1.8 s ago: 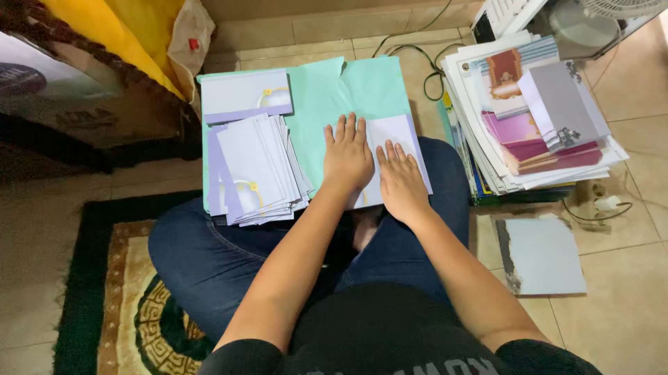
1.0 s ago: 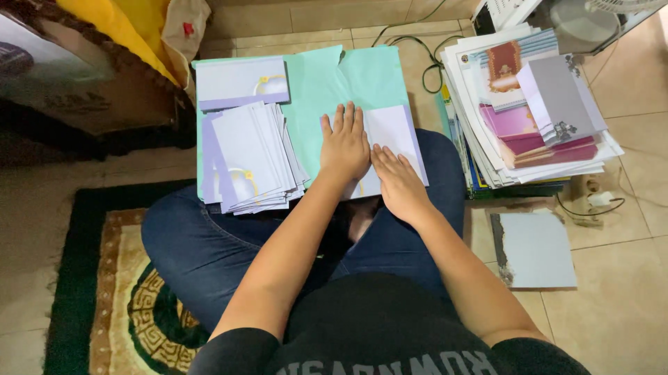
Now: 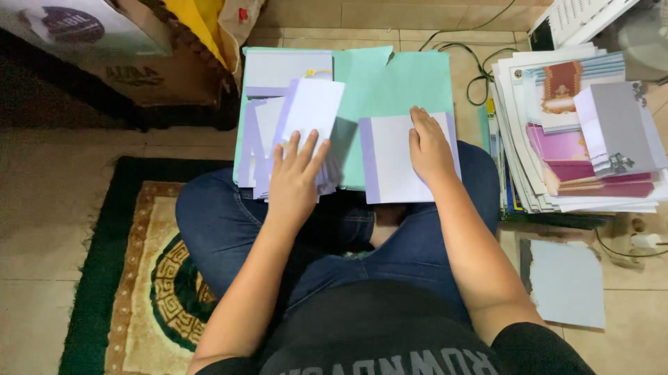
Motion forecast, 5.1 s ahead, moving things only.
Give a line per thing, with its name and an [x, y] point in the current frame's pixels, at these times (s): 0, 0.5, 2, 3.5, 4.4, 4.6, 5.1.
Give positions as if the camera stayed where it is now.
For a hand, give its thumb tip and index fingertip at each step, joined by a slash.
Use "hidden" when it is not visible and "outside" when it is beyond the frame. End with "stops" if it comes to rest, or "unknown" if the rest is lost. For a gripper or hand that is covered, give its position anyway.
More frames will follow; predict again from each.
lavender invitation card: [308, 120] [278, 141] hidden hidden hidden hidden hidden
thick stack of folded lavender cards: [269, 151] [288, 149] [247, 165] [276, 142] stops
left hand: [305, 173]/[328, 140] [262, 148]/[251, 130] [237, 163]/[216, 146] [238, 153]/[206, 111] [256, 153]/[252, 127] [260, 152]/[243, 121] [245, 149]/[199, 117]
right hand: [412, 131]/[412, 111] [397, 134]/[394, 124] [281, 174]/[276, 146] [324, 146]/[321, 110] [320, 133]/[320, 100] [321, 134]/[314, 102] [327, 138]/[336, 89]

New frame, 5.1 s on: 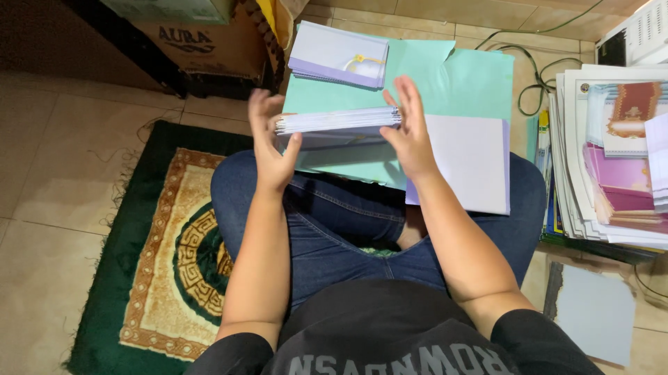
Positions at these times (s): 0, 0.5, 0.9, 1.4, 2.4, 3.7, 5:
thick stack of folded lavender cards: [338, 126] [340, 126] [338, 129] [340, 129] [329, 132] [334, 131] [334, 54]
left hand: [297, 130]/[258, 90] [310, 135]/[300, 123] [312, 136]/[302, 122] [316, 137]/[299, 111] [313, 131]/[308, 119] [292, 124]/[295, 114] [299, 72]/[279, 60]
right hand: [382, 130]/[401, 79] [375, 134]/[381, 113] [375, 141]/[370, 119] [376, 139]/[376, 118] [347, 138]/[349, 106] [377, 123]/[378, 117] [369, 73]/[379, 60]

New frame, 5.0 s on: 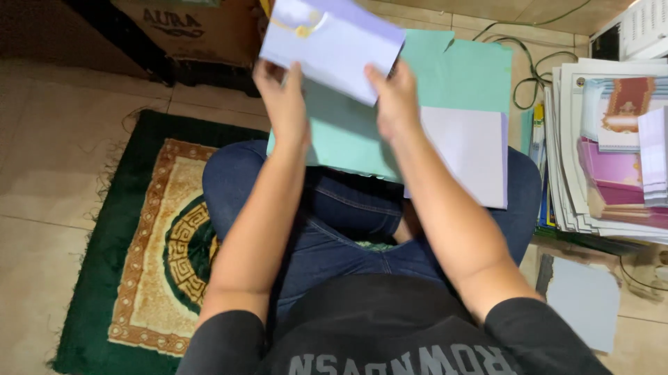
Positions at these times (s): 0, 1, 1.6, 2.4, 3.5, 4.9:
thick stack of folded lavender cards: [331, 47] [318, 74] [330, 97] [332, 104] [331, 103] [336, 105]
left hand: [294, 65]/[273, 52] [279, 84]/[276, 58] [300, 114]/[288, 70] [300, 124]/[289, 84] [299, 121]/[286, 83] [310, 123]/[291, 90]
right hand: [367, 67]/[377, 54] [349, 76]/[380, 50] [369, 118]/[389, 66] [371, 122]/[378, 75] [373, 125]/[384, 71] [370, 127]/[377, 96]

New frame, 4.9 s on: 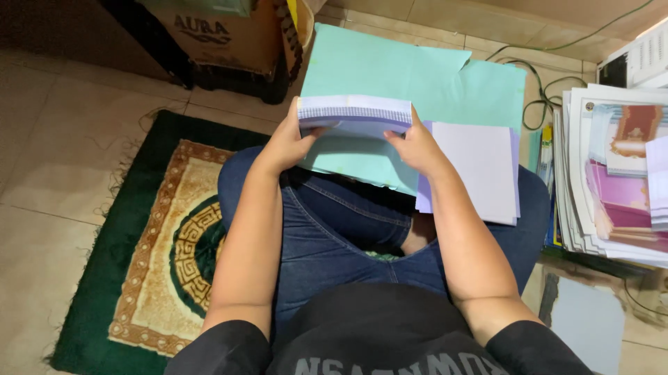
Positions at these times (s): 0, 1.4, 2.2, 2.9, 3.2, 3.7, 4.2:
thick stack of folded lavender cards: [354, 115] [360, 46] stops
lavender invitation card: [469, 172] [469, 172] [463, 172] [463, 168] [451, 167] [437, 167] [428, 167]
left hand: [329, 130]/[313, 98] [329, 30]/[308, 4] [464, 231]/[486, 177] [480, 197]/[482, 173] [466, 158]/[466, 162] [449, 149]/[445, 115] [459, 173]/[473, 152]
right hand: [386, 138]/[395, 108] [416, 188]/[405, 175] [453, 219]/[460, 228] [515, 202]/[533, 185] [468, 205]/[473, 186] [471, 197]/[473, 172] [476, 196]/[466, 165]

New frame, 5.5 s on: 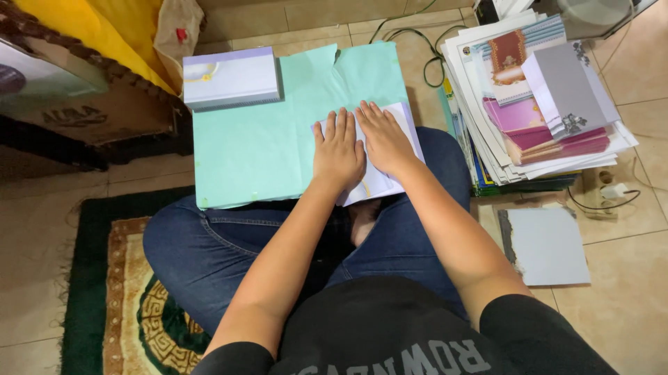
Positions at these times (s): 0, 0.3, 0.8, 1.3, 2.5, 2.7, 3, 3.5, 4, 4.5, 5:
lavender invitation card: [349, 159] [347, 159] [345, 159] [345, 160] [271, 155] [270, 164] stops
lavender invitation card: hidden hidden hidden hidden [371, 153] [371, 153] [371, 153] [372, 153] [361, 155] [362, 154] [355, 156]
left hand: [361, 143]/[351, 117] [359, 140]/[351, 115] [358, 135]/[356, 113] [361, 153]/[354, 126] [277, 189]/[298, 162] [302, 215]/[296, 174] [367, 159]/[362, 132] [394, 186]/[372, 138] [372, 149]/[371, 137] [374, 149]/[371, 139] [377, 150]/[371, 140]
right hand: [368, 135]/[356, 111] [384, 176]/[367, 153] [376, 151]/[364, 127] [372, 142]/[360, 119] [388, 150]/[369, 145] [383, 150]/[369, 145] [379, 149]/[369, 142] [416, 169]/[426, 160] [381, 178]/[375, 149] [366, 194]/[383, 148] [392, 180]/[391, 143]

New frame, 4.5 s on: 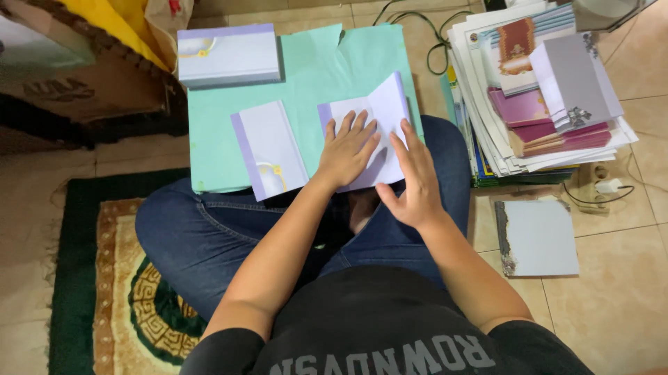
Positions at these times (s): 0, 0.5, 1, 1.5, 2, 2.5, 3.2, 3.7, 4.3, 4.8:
lavender invitation card: [367, 140] [361, 141] [355, 143] stops
left hand: [380, 135]/[375, 124] [384, 136]/[375, 125] [359, 142]/[335, 96] [369, 127]/[368, 101] [367, 127]/[361, 100] [365, 126]/[360, 99] [364, 125]/[359, 98] [365, 125]/[359, 99] [367, 126]/[364, 100] [369, 120]/[366, 97]
right hand: [372, 181]/[392, 133] [400, 167]/[400, 129] [382, 158]/[373, 133] [385, 152]/[372, 126] [386, 162]/[373, 135] [383, 151]/[372, 123] [383, 153]/[368, 126] [375, 126]/[368, 98] [376, 125]/[369, 99] [386, 159]/[379, 132]

